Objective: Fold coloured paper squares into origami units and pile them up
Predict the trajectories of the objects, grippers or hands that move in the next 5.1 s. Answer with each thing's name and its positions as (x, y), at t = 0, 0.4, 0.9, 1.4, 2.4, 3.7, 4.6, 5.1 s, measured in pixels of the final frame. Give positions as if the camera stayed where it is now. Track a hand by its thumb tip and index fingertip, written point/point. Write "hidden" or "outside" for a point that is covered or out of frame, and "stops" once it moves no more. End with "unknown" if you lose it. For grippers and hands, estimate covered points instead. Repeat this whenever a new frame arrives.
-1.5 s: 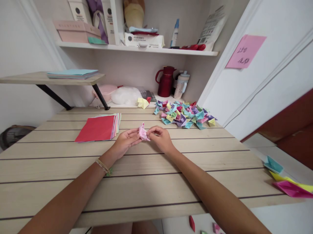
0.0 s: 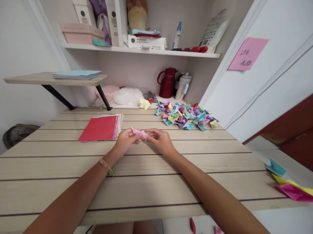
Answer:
light pink origami boat: (140, 134) (140, 133) (142, 133) (173, 126) hidden (177, 129) stops
red origami paper: (99, 129) (99, 129) (99, 129) (99, 129) (99, 127) (141, 136) (141, 135) (148, 130)
left hand: (143, 135)/(142, 132) (135, 129)/(138, 128) (138, 130)/(141, 128) (120, 132)/(113, 129) (113, 130)/(112, 132) (128, 128)/(131, 128) (139, 135)/(134, 122) (146, 142)/(144, 130)
right hand: (145, 138)/(144, 132) (151, 137)/(148, 131) (154, 135)/(147, 134) (184, 127)/(181, 128) (164, 129)/(163, 129) (160, 134)/(153, 131) (150, 147)/(144, 140) (151, 136)/(152, 126)

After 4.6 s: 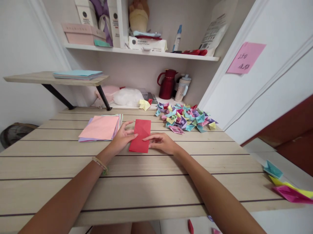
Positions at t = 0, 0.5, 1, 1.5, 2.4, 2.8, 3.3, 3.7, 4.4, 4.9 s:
red origami paper: (141, 136) (148, 131) (148, 129) (140, 141) (144, 135) (146, 141) (146, 139) (146, 140) (140, 137) (142, 138)
left hand: (139, 135)/(134, 122) (145, 143)/(144, 130) (142, 137)/(142, 140) (140, 137)/(141, 127) (142, 137)/(140, 129) (145, 140)/(146, 137) (144, 138)/(145, 135) (144, 137)/(145, 136) (143, 139)/(142, 135) (140, 138)/(141, 138)
right hand: (149, 147)/(143, 141) (150, 137)/(152, 127) (153, 132)/(152, 132) (149, 150)/(145, 142) (150, 137)/(148, 135) (150, 136)/(148, 136) (149, 135)/(147, 134) (148, 136)/(148, 135) (144, 141)/(144, 133) (146, 141)/(143, 128)

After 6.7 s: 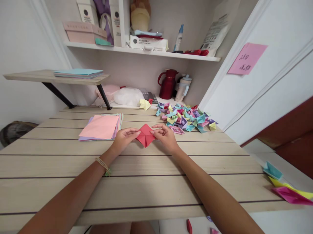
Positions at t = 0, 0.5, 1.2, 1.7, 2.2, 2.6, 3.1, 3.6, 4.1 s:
left hand: (140, 134)/(140, 132) (142, 140)/(142, 129) (139, 133)/(139, 132) (142, 138)/(143, 134) (142, 139)/(143, 139) (142, 140)/(142, 136) (142, 141)/(142, 138) (143, 140)/(143, 134) (143, 138)/(141, 131)
right hand: (153, 133)/(151, 129) (150, 140)/(148, 129) (148, 141)/(147, 134) (149, 138)/(145, 134) (148, 138)/(146, 141) (149, 140)/(145, 135) (149, 139)/(145, 134) (149, 140)/(143, 136) (149, 142)/(144, 136)

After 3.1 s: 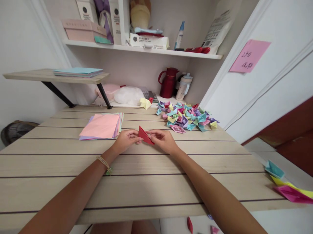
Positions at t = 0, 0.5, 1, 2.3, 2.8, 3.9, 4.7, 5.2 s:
red origami paper: (145, 136) (148, 138) (145, 139) (145, 143) (144, 141) (144, 142) (146, 136) (147, 138)
left hand: (143, 140)/(143, 137) (144, 139)/(144, 133) (143, 138)/(142, 131) (145, 138)/(145, 135) (142, 136)/(144, 136) (143, 139)/(144, 138) (145, 139)/(145, 142) (144, 135)/(145, 136)
right hand: (150, 138)/(146, 133) (150, 139)/(144, 135) (149, 141)/(145, 135) (148, 138)/(145, 136) (147, 143)/(144, 134) (145, 145)/(143, 137) (149, 135)/(148, 138) (151, 138)/(148, 134)

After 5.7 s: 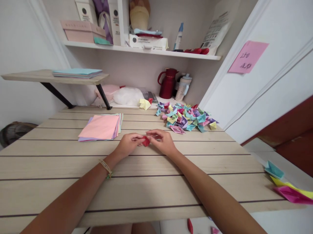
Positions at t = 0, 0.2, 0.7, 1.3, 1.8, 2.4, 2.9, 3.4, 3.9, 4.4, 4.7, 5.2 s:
red origami paper: (146, 141) (145, 142) (144, 142) (142, 138) (146, 135) (142, 137) (140, 135) (142, 135) (145, 137) (147, 140) (146, 138) (143, 137)
left hand: (146, 141)/(146, 140) (145, 140)/(146, 142) (145, 139)/(145, 142) (142, 134)/(142, 136) (143, 136)/(144, 131) (145, 141)/(143, 136) (143, 139)/(141, 133) (144, 141)/(142, 131) (143, 143)/(147, 141) (145, 145)/(149, 144) (143, 140)/(144, 139) (144, 141)/(141, 131)
right hand: (150, 138)/(146, 134) (148, 140)/(145, 138) (149, 141)/(148, 142) (146, 143)/(144, 143) (149, 138)/(148, 138) (147, 139)/(148, 133) (147, 139)/(146, 135) (149, 138)/(146, 132) (149, 137)/(148, 134) (148, 140)/(147, 137) (146, 144)/(145, 135) (147, 141)/(145, 138)

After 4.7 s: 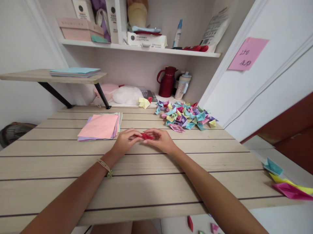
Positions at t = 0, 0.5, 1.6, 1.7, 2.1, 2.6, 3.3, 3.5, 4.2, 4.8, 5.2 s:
red origami paper: (145, 136) (142, 136) (141, 130) (140, 131) (171, 116) (176, 122) stops
peach origami paper: (99, 126) (99, 126) (99, 126) (99, 126) (99, 126) (99, 124) (114, 115) (133, 116) (149, 125) (149, 121) (139, 126)
left hand: (142, 139)/(143, 138) (143, 139)/(140, 130) (139, 132)/(138, 125) (139, 133)/(139, 125) (120, 129)/(115, 121) (110, 127)/(110, 131) (112, 121)/(113, 122) (118, 118)/(122, 119) (132, 128)/(136, 126) (135, 129)/(128, 119) (140, 135)/(139, 126)
right hand: (146, 142)/(145, 134) (147, 140)/(145, 136) (150, 136)/(146, 133) (149, 136)/(146, 133) (176, 119)/(174, 119) (176, 121)/(175, 120) (161, 129)/(158, 124) (154, 136)/(157, 118) (159, 128)/(157, 132) (161, 126)/(157, 121) (149, 139)/(145, 127)

